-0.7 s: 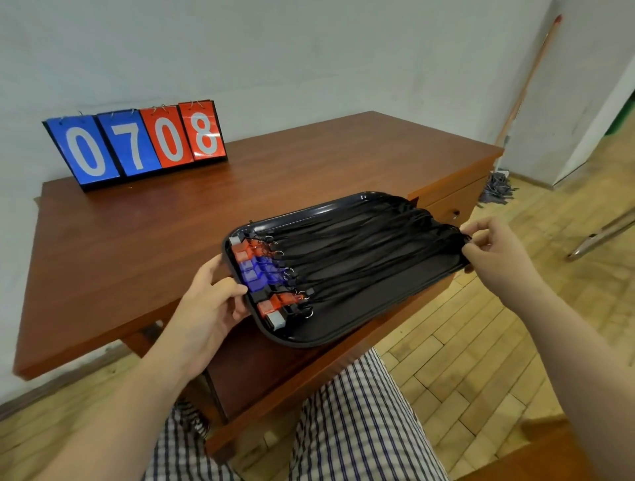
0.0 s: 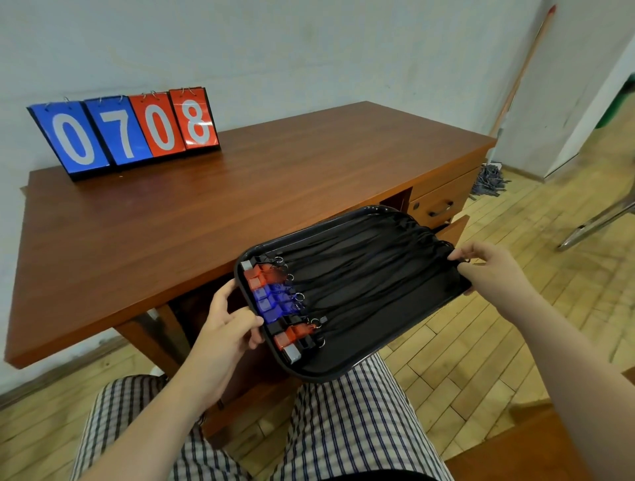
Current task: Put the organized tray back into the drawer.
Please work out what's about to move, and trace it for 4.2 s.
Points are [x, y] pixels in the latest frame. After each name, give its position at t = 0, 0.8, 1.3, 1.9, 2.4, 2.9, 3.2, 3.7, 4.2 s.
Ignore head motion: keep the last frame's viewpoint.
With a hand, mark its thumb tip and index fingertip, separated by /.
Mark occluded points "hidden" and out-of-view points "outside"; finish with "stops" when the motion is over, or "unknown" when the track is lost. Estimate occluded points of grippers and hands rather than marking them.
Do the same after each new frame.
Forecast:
black tray of whistles with lanyards: [347, 288] [341, 291] [336, 290] [306, 282] [303, 283] [299, 278] [292, 272] [291, 262] [289, 260]
wide wooden desk drawer: [268, 392] [268, 392] [268, 392] [268, 392] [268, 392] [268, 392] [321, 315] [308, 298] [306, 297]
left hand: [264, 317]/[241, 271] [260, 319]/[239, 278] [259, 321]/[236, 286] [227, 311]/[204, 285] [221, 312]/[200, 292] [212, 304]/[214, 295] [208, 301]/[216, 301] [248, 298]/[242, 302] [267, 325]/[260, 316]
right hand: [460, 267]/[449, 259] [443, 270]/[430, 267] [435, 270]/[422, 268] [392, 257]/[382, 259] [383, 258]/[369, 258] [388, 247]/[375, 247] [379, 238]/[366, 238] [371, 227]/[365, 229] [370, 248]/[362, 245]

